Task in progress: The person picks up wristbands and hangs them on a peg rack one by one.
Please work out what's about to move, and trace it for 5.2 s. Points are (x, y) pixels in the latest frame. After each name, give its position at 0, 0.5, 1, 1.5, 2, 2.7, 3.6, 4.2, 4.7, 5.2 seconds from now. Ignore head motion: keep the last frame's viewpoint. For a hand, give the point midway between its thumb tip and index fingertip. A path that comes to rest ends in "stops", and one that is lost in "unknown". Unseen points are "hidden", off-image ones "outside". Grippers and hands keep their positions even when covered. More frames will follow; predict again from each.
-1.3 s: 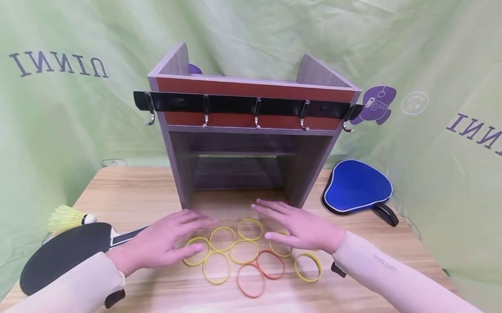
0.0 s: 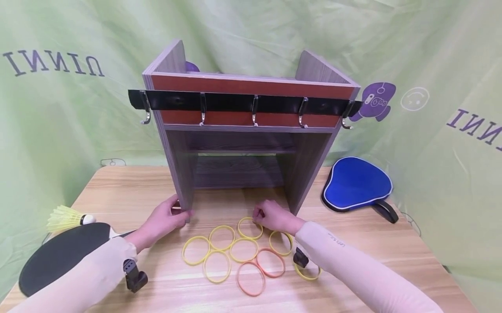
yellow wristband: (250, 229) (252, 227) (245, 217) (217, 212) (185, 187) (150, 138) stops
right hand: (257, 221) (258, 218) (253, 212) (230, 210) (203, 188) (170, 151) (175, 156) (206, 187) (227, 218) (227, 230)

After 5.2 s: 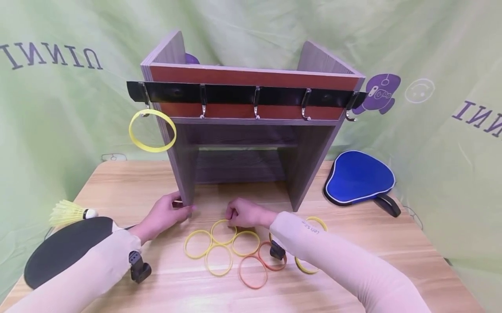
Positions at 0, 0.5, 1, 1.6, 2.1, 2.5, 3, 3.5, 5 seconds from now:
yellow wristband: (224, 232) (224, 229) (224, 225) (223, 221) (217, 213) (210, 201) (212, 156) (206, 131) (204, 131)
right hand: (229, 224) (232, 222) (233, 220) (234, 217) (228, 210) (224, 199) (231, 157) (226, 135) (215, 180)

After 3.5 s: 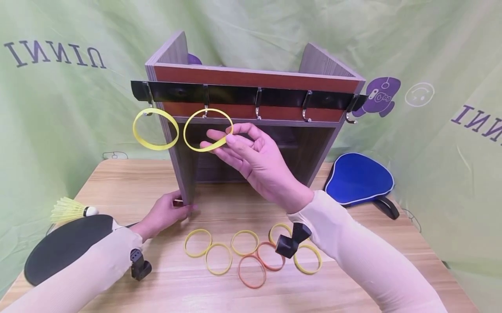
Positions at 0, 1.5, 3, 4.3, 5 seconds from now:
yellow wristband: (198, 243) (198, 243) (202, 238) (226, 208) (240, 168)
right hand: (228, 135) (215, 180) (210, 228) (234, 202) (256, 165)

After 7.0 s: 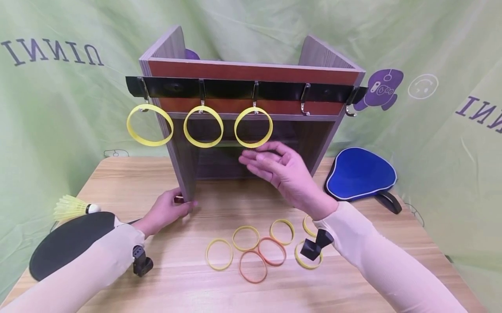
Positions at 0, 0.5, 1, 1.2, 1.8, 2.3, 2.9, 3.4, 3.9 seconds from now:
yellow wristband: (219, 255) (219, 255) (219, 255) (219, 255) (219, 256) (207, 254) (217, 236) (237, 210) (269, 170)
right hand: (256, 154) (222, 216) (208, 239) (206, 243) (212, 244) (212, 242) (228, 226) (253, 205) (287, 167)

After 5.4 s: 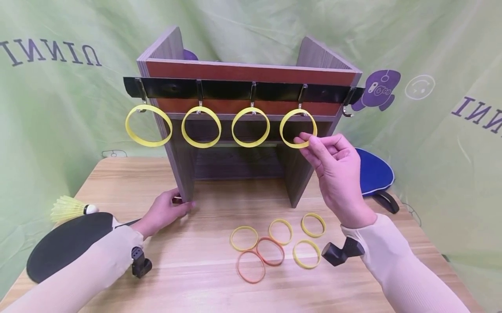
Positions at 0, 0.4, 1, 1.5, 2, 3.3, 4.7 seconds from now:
yellow wristband: (244, 239) (244, 239) (244, 239) (244, 239) (244, 240) (254, 220) (327, 158)
right hand: (313, 139) (302, 153) (259, 197) (246, 223) (245, 231) (264, 214) (348, 157)

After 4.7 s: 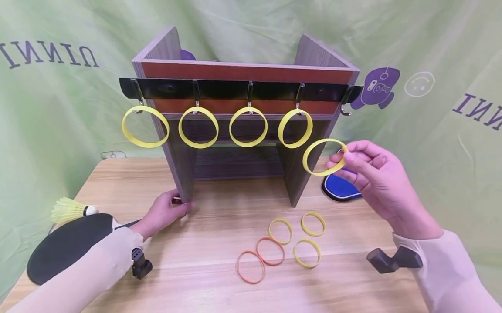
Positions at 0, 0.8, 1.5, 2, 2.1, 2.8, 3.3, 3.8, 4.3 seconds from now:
yellow wristband: (325, 157) (337, 126) (335, 130) (339, 128) stops
right hand: (346, 156) (357, 127) (350, 134) (329, 153) (317, 162) (248, 228) (239, 254) (244, 256) (240, 251)

